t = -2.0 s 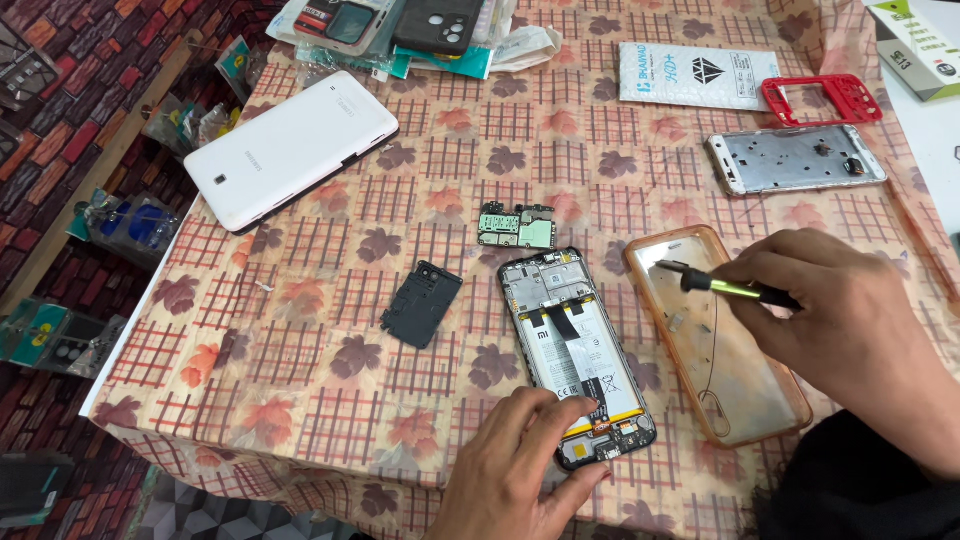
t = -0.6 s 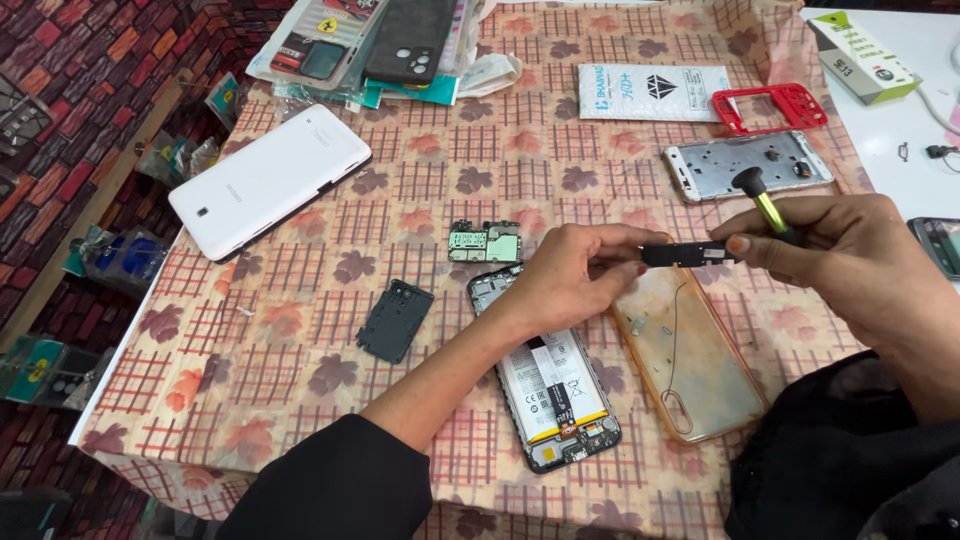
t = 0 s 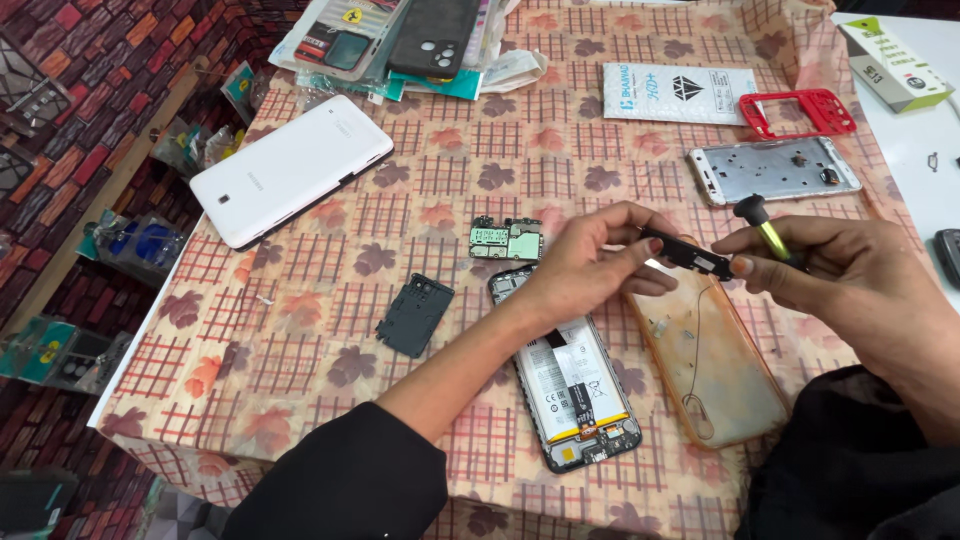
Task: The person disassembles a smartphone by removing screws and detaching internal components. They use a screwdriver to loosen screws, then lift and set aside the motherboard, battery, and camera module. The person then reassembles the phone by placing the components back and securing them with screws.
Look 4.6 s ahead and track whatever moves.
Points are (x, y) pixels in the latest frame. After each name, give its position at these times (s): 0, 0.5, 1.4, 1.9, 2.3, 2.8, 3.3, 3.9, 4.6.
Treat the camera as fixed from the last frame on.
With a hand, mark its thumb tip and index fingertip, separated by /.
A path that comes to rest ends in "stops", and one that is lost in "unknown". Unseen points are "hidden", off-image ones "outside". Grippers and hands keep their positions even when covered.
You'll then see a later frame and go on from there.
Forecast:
green and black screwdriver: (773, 240) (765, 238) (714, 311) (619, 376) (615, 378) (699, 316) (693, 317) (668, 324) (701, 318)
black speaker module: (689, 255) (666, 228) (398, 265) stops
white phone battery: (571, 380) (571, 380) (571, 380) (571, 380) (559, 380) (550, 311) (473, 284) (415, 287) (419, 316)
left hand: (660, 241)/(679, 225) (644, 211)/(657, 204) (534, 298)/(525, 279) (546, 293)/(541, 279) (563, 314)/(544, 300) (553, 252)/(549, 248) (501, 222)/(517, 199) (455, 220)/(433, 206) (486, 194)/(466, 208)
right hand: (744, 273)/(727, 247) (750, 265)/(730, 239) (716, 318)/(691, 328) (621, 402)/(617, 366) (613, 403)/(600, 359) (668, 343)/(650, 325) (665, 346)/(646, 331) (646, 347)/(630, 337) (678, 339)/(646, 326)

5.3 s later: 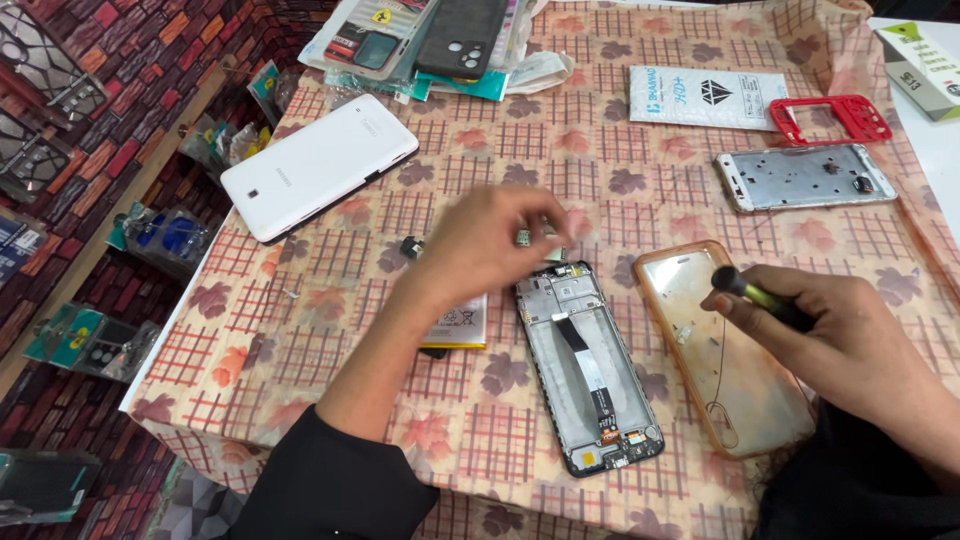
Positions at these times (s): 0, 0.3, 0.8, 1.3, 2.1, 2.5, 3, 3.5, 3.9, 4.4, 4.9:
green and black screwdriver: (759, 297) (765, 314) (793, 298) (760, 313) (745, 321) (740, 329) (731, 337) (730, 330) (713, 373) (680, 401) (710, 406)
white phone battery: (458, 318) (458, 297) (452, 300) (452, 302) (435, 344) stops
opened smartphone frame: (588, 369) (588, 369) (588, 369) (588, 369) (588, 369) (603, 382) (614, 383) stops
small charging port board: (633, 449) (633, 449) (633, 449) (633, 449) (633, 449) (665, 460) (593, 328) (510, 174) (497, 194) (481, 218) (466, 241)
black and white flex cable: (590, 370) (590, 370) (590, 370) (590, 370) (590, 370) (590, 370) (590, 370) (590, 370) (590, 370) (609, 390) (668, 393)
left hand: (564, 248)/(558, 241) (488, 231)/(469, 224) (496, 231)/(481, 225) (489, 249)/(477, 238) (605, 466)/(650, 425) (639, 484)/(676, 449) (693, 431)/(662, 421) (491, 176)/(486, 188) (491, 260)/(470, 263) (535, 260)/(511, 265) (545, 304)/(529, 301)
right hand: (725, 312)/(725, 304) (724, 321)/(703, 304) (767, 299)/(766, 263) (747, 321)/(736, 283) (734, 329)/(736, 300) (726, 336)/(727, 297) (724, 346)/(725, 305) (726, 336)/(728, 302) (697, 396)/(665, 361) (637, 432)/(639, 399) (679, 433)/(678, 408)

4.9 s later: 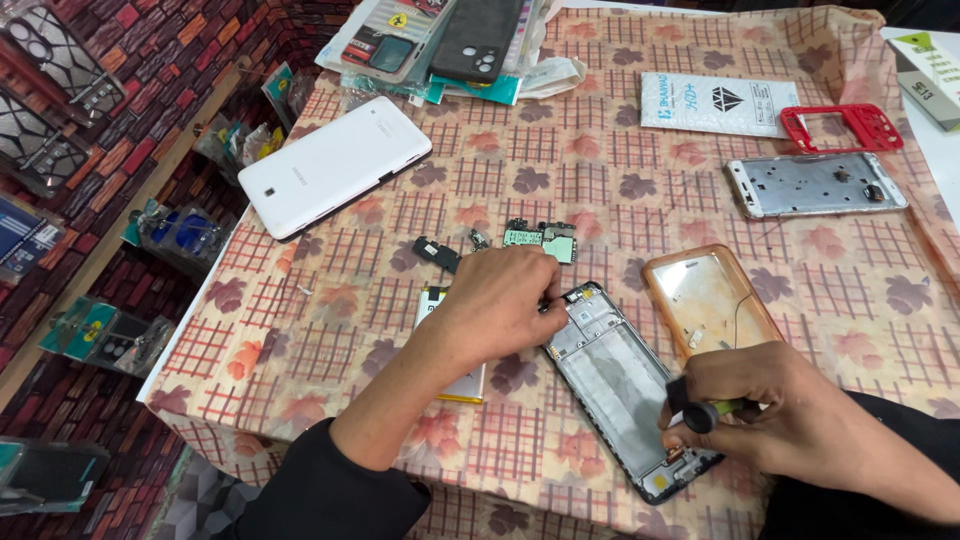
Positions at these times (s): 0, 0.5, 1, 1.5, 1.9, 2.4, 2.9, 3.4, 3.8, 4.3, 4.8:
green and black screwdriver: (717, 413) (723, 421) (686, 423) (679, 439) (677, 453) (689, 453) (712, 479) (766, 435) (775, 425) (783, 433) (792, 426)
opened smartphone frame: (624, 390) (630, 390) (631, 395) (624, 391) (626, 405) (608, 371) (605, 355) (630, 330) (628, 330) (620, 332) (609, 338)
black and white flex cable: (677, 397) (685, 383) (651, 435) (631, 433) (633, 447) (596, 388) (714, 454) (692, 403) (680, 376) (687, 425) (683, 422)
left hand: (555, 308)/(538, 305) (593, 296)/(585, 262) (615, 325)/(611, 277) (582, 306)/(596, 273) (573, 297)/(597, 267) (577, 266)/(580, 245) (555, 242)/(558, 233) (563, 223)/(562, 224) (568, 234)/(563, 226) (556, 245)/(571, 223) (552, 253)/(575, 229)
right hand: (686, 438)/(685, 414) (683, 422)/(664, 399) (675, 425)/(633, 400) (697, 444)/(637, 395) (703, 457)/(652, 406) (647, 478)/(650, 426) (706, 492)/(637, 411) (679, 435)/(678, 382) (686, 433)/(685, 384) (699, 441)/(675, 411) (701, 423)/(681, 397)

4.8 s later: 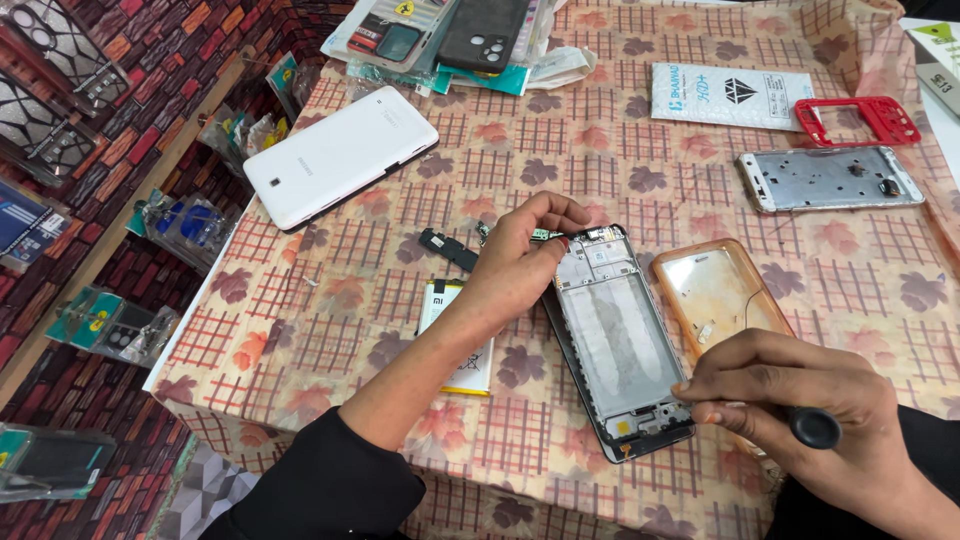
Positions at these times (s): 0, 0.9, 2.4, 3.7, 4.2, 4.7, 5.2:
green and black screwdriver: (809, 424) (804, 438) (789, 441) (718, 457) (723, 461) (745, 486) (767, 502)
white phone battery: (454, 337) (454, 337) (454, 337) (454, 337) (454, 337) (453, 336) (484, 318)
opened smartphone frame: (618, 333) (630, 360) (626, 366) (612, 374) stops
black and white flex cable: (698, 426) (678, 423) (664, 423) (618, 378) (623, 384) (651, 502) (667, 496)
left hand: (559, 245)/(583, 221) (558, 270)/(604, 254) (574, 279)/(618, 275) (590, 278)/(595, 276) (564, 228)/(581, 221) (458, 344)/(460, 280) (493, 300)/(494, 256)
right hand: (714, 420)/(693, 394) (708, 430)/(686, 400) (701, 418)/(684, 384) (724, 466)/(638, 360) (712, 469)/(628, 403) (734, 503)/(660, 470) (761, 514)/(695, 526)

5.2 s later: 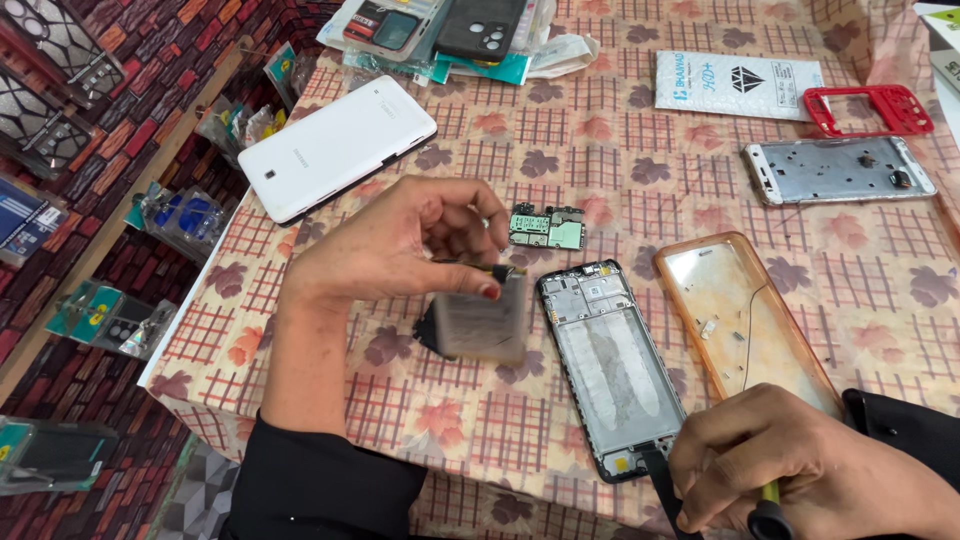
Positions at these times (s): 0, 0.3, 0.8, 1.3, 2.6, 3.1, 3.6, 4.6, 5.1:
green and black screwdriver: (770, 503) (778, 499) (786, 502) (795, 469) (745, 481) (744, 485) (742, 486) (743, 476) (678, 395)
white phone battery: (482, 315) (587, 312) (626, 383) (618, 387) stops
green motherboard: (546, 226) (546, 226) (546, 226) hidden (581, 261) (591, 290) stops
black and white flex cable: (667, 495) (671, 496) (674, 495) (699, 471) (664, 501) (666, 501) (664, 502) (663, 500) (629, 382)
left hand: (492, 296)/(493, 252) (576, 276)/(577, 232) (622, 351)/(627, 304) (594, 268)/(594, 255) (587, 286)/(579, 234) (596, 315)/(584, 273) (600, 318)/(578, 288) (576, 285)/(573, 274) (593, 319)/(592, 274)
right hand: (764, 514)/(696, 526) (752, 506)/(703, 516) (734, 514)/(697, 516) (722, 473)/(690, 457) (683, 508)/(666, 480) (681, 511)/(666, 482) (688, 512)/(667, 486) (704, 501)/(670, 471) (670, 372)/(632, 307)

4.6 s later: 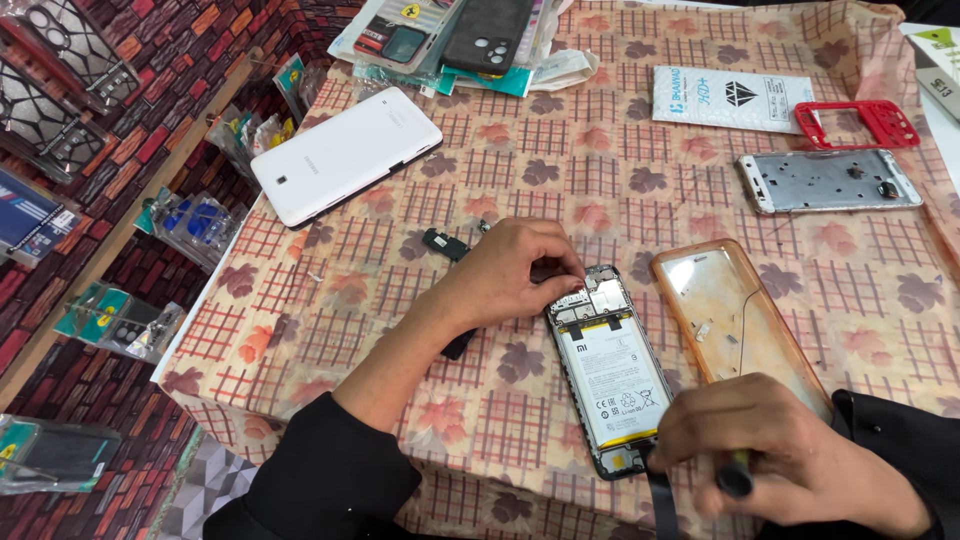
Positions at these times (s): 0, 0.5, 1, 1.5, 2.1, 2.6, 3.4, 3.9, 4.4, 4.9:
green and black screwdriver: (737, 471) (674, 394) (661, 396) (666, 396) (667, 397) (665, 396) (657, 384) (658, 364) (647, 378) (655, 377)
green motherboard: (590, 297) (592, 297) (584, 272) (570, 285) (592, 287) (592, 298) stops
black and white flex cable: (660, 495) (627, 382) (619, 377) stops
left hand: (576, 287)/(573, 277) (592, 321)/(591, 277) (572, 281)/(594, 244) (559, 271)/(582, 277) (581, 293)/(600, 262) (581, 300)/(598, 277) (576, 309)/(599, 293) stops
right hand: (699, 495)/(667, 467) (666, 373)/(630, 309) (677, 384)/(630, 319) (670, 383)/(628, 321) (679, 390)/(630, 331) (657, 372)/(628, 322) (663, 367)/(624, 317) (658, 365)/(620, 309) (659, 376)/(617, 313) (660, 376)/(613, 321)

